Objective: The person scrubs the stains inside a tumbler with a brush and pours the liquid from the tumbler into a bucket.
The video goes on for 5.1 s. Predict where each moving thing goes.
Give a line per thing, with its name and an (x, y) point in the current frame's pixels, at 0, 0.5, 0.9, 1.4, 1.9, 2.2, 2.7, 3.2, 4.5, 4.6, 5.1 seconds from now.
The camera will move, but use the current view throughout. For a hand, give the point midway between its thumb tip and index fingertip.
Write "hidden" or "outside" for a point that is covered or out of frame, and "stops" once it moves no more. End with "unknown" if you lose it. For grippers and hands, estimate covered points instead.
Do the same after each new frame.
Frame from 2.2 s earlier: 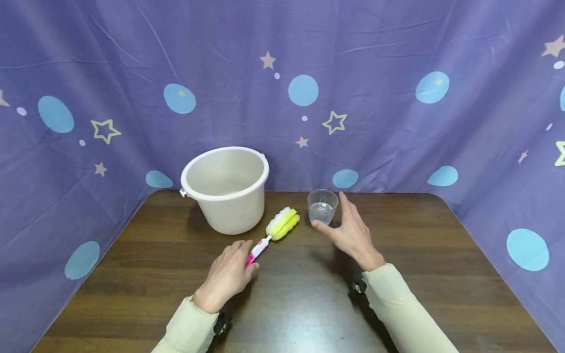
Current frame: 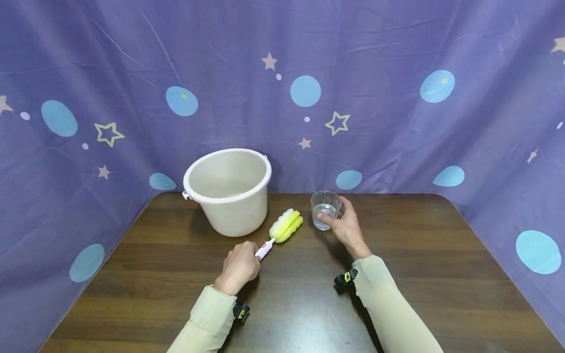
yellow and white sponge brush with pink handle: (264, 249) (263, 247) (262, 244) (261, 243) (260, 239) (260, 235) (263, 232) (270, 228) (283, 215) (283, 214) (285, 209)
left hand: (251, 259) (250, 254) (249, 251) (249, 249) (248, 245) (248, 242) (251, 237) (259, 233) (267, 222) (267, 221) (271, 214)

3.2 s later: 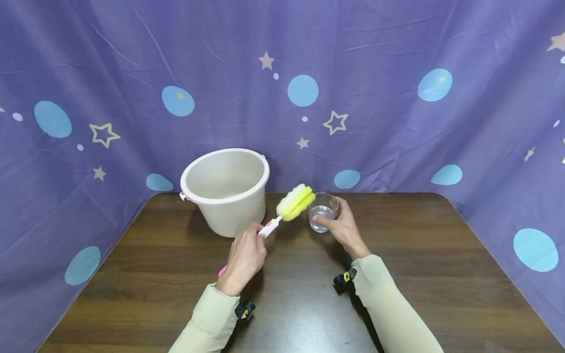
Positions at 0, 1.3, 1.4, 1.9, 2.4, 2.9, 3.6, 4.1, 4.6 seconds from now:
yellow and white sponge brush with pink handle: (268, 228) (282, 215) (281, 215) (283, 209) (286, 201) (295, 185) (306, 179) (314, 180) (314, 181)
left hand: (258, 233) (265, 222) (265, 221) (269, 214) (280, 201) (288, 183) (304, 181) (311, 178) (310, 177)

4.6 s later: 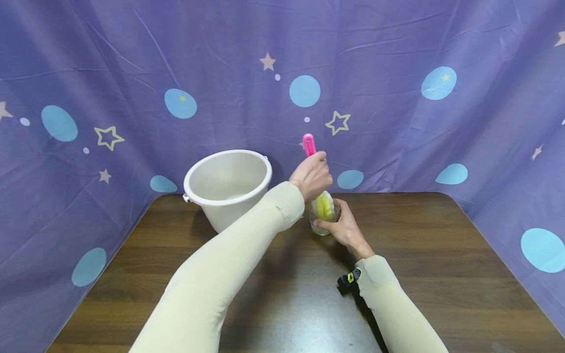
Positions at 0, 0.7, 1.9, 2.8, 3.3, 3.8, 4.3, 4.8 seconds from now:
yellow and white sponge brush with pink handle: (317, 181) (316, 185) (315, 186) (322, 188) (321, 188) (318, 188) (324, 188) (328, 189)
left hand: (313, 178) (308, 186) (311, 186) (315, 190) (316, 186) (311, 188) (317, 192) (322, 188)

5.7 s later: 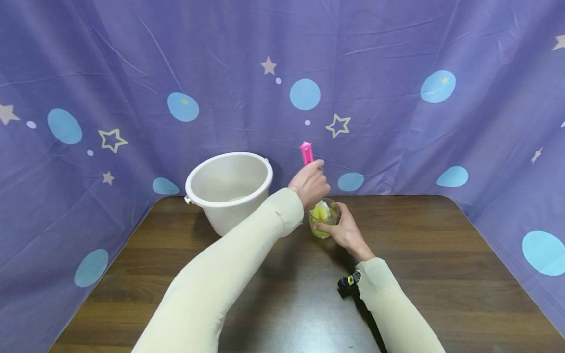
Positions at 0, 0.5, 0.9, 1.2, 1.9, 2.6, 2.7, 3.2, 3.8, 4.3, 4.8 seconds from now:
yellow and white sponge brush with pink handle: (315, 189) (321, 190) (323, 190) (318, 189) (317, 188) (328, 189) (328, 189) (320, 189) (321, 189) (329, 189) (323, 187)
left hand: (307, 191) (314, 194) (315, 188) (311, 186) (310, 192) (322, 188) (322, 187) (315, 188) (316, 191) (322, 188) (318, 185)

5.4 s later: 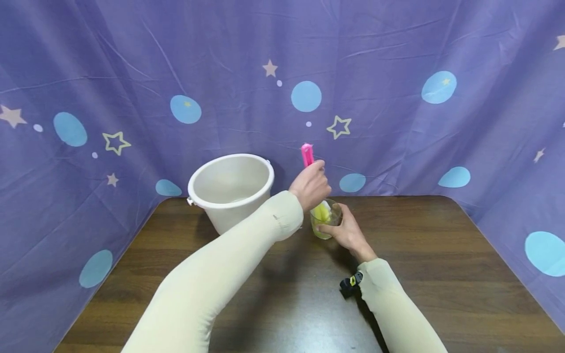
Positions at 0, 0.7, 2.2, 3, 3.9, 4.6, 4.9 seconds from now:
yellow and white sponge brush with pink handle: (316, 189) (301, 196) (291, 213) (292, 216) (289, 209) (284, 214) (284, 216)
left hand: (309, 188) (296, 194) (285, 216) (287, 217) (282, 210) (278, 215) (278, 216)

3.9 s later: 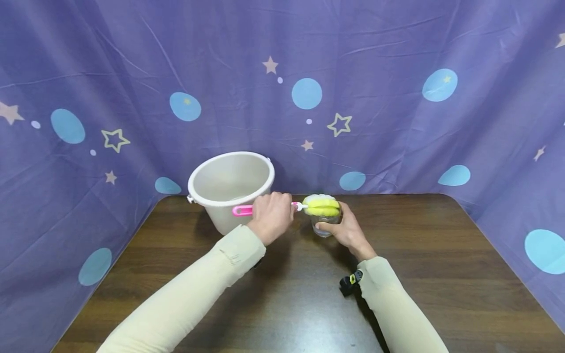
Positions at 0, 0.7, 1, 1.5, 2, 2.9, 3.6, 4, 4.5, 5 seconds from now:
yellow and white sponge brush with pink handle: (290, 207) (285, 212) (284, 215) (283, 216) (281, 219) (270, 226) (266, 232) (262, 238) (261, 244) (262, 246)
left hand: (282, 208) (278, 213) (278, 214) (278, 215) (275, 219) (263, 228) (258, 236) (255, 241) (253, 247) (254, 247)

